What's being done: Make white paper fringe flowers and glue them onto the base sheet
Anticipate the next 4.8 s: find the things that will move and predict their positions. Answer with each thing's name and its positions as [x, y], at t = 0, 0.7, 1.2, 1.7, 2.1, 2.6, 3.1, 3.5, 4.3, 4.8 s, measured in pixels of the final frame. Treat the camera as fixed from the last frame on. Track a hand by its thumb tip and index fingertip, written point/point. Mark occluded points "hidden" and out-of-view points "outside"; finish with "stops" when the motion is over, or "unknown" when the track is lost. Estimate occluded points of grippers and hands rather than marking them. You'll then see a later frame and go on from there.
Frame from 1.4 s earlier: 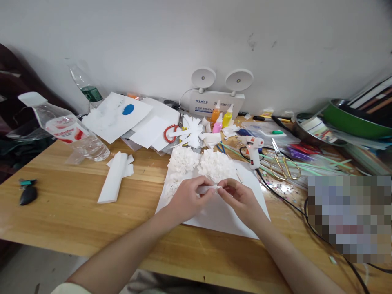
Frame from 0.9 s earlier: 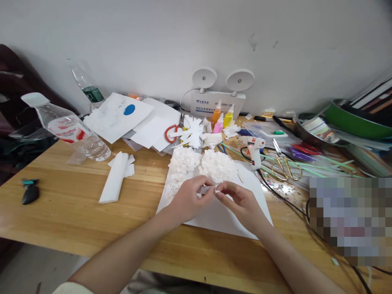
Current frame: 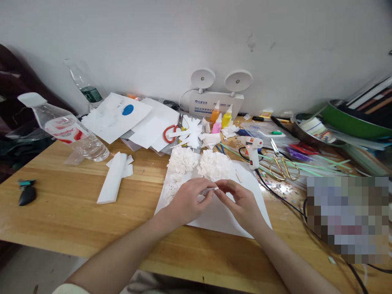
right hand: [217, 191]/[214, 186] [219, 190]/[216, 189] [218, 190]/[217, 192] [218, 192]/[216, 193] [218, 192]/[218, 193] [218, 192]/[219, 190] [219, 192]/[217, 193] [218, 192]/[217, 192] [218, 190]/[218, 182] [220, 190]/[217, 188]

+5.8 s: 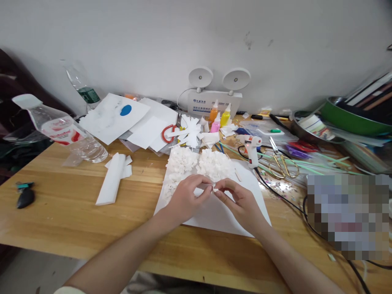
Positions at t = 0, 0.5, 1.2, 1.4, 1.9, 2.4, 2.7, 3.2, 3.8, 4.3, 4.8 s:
left hand: [210, 187]/[213, 188] [212, 187]/[217, 190] [212, 188]/[217, 187] [212, 188]/[218, 187] [211, 190]/[217, 179] [210, 186]/[214, 183] [210, 186]/[213, 186] [211, 186]/[215, 187] [211, 186]/[217, 186] [212, 187]/[217, 186] [212, 188]/[217, 183]

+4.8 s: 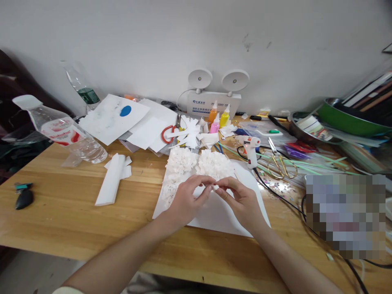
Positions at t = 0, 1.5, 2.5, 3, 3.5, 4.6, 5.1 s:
small rolled white paper fringe flower: [215, 187] [215, 187] [216, 187] [218, 188] [219, 189] [191, 161] [186, 159]
white hot glue gun: [251, 147] [251, 147] [251, 147] [251, 147] [251, 147] [249, 144] [306, 137]
left hand: [211, 188]/[216, 183] [213, 189]/[220, 187] [213, 191]/[218, 176] [213, 192]/[217, 190] [216, 191]/[218, 190] [188, 164]/[189, 163] [183, 161]/[184, 159]
right hand: [218, 190]/[216, 186] [219, 189]/[220, 187] [219, 189]/[218, 188] [220, 191]/[217, 186] [221, 191]/[220, 189] [246, 154]/[253, 152] [280, 148]/[286, 146]

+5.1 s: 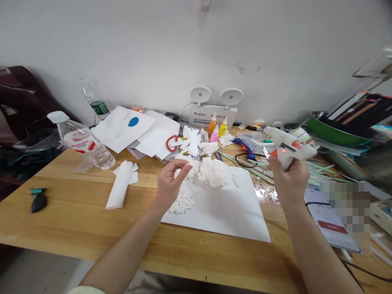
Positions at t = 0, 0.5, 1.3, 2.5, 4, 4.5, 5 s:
small rolled white paper fringe flower: [191, 165] [208, 180] [209, 183] stops
white hot glue gun: [289, 148] [276, 163] [252, 192] [254, 191] [254, 193] stops
left hand: [189, 167]/[189, 165] [206, 180]/[206, 181] stops

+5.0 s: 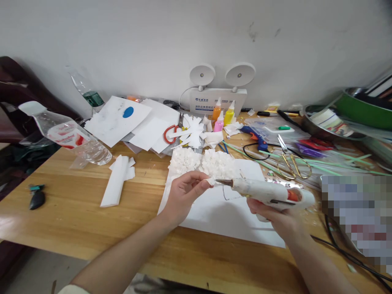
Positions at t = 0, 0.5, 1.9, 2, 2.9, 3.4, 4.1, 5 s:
small rolled white paper fringe flower: [212, 181] [210, 181] [211, 181] [211, 181] [202, 175] [193, 162] hidden hidden
white hot glue gun: [271, 195] [269, 198] [272, 197] [272, 197] [267, 145] [258, 143] [260, 146] [260, 146]
left hand: [208, 181]/[209, 182] [208, 181]/[208, 181] [208, 182]/[209, 182] [209, 182]/[209, 182] [199, 176]/[200, 174] [189, 166]/[191, 165] [188, 181]/[189, 186] [183, 181]/[187, 181]
right hand: [245, 201]/[245, 197] [245, 204]/[242, 195] [247, 202]/[247, 204] [247, 203]/[247, 205] [256, 150]/[257, 147] [254, 151]/[265, 147] [290, 159]/[304, 147] [291, 159]/[298, 147]

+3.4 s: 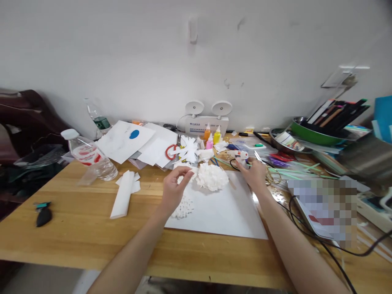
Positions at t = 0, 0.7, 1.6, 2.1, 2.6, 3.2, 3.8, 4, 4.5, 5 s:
left hand: [191, 173]/[192, 173] [189, 188]/[190, 193] [185, 190]/[188, 190] [186, 186]/[185, 192] [188, 188]/[189, 189] [184, 190]/[188, 188] [184, 193]/[190, 190] [185, 195]/[192, 190] [185, 198]/[192, 188] [189, 202]/[194, 188]
right hand: [238, 163]/[246, 160] [261, 167]/[268, 158] [262, 167]/[265, 158] [260, 167]/[262, 159] [225, 183]/[220, 182] [197, 201]/[189, 195] [208, 193]/[199, 187] [211, 193]/[203, 187] [219, 188]/[211, 184] [223, 185]/[216, 181]

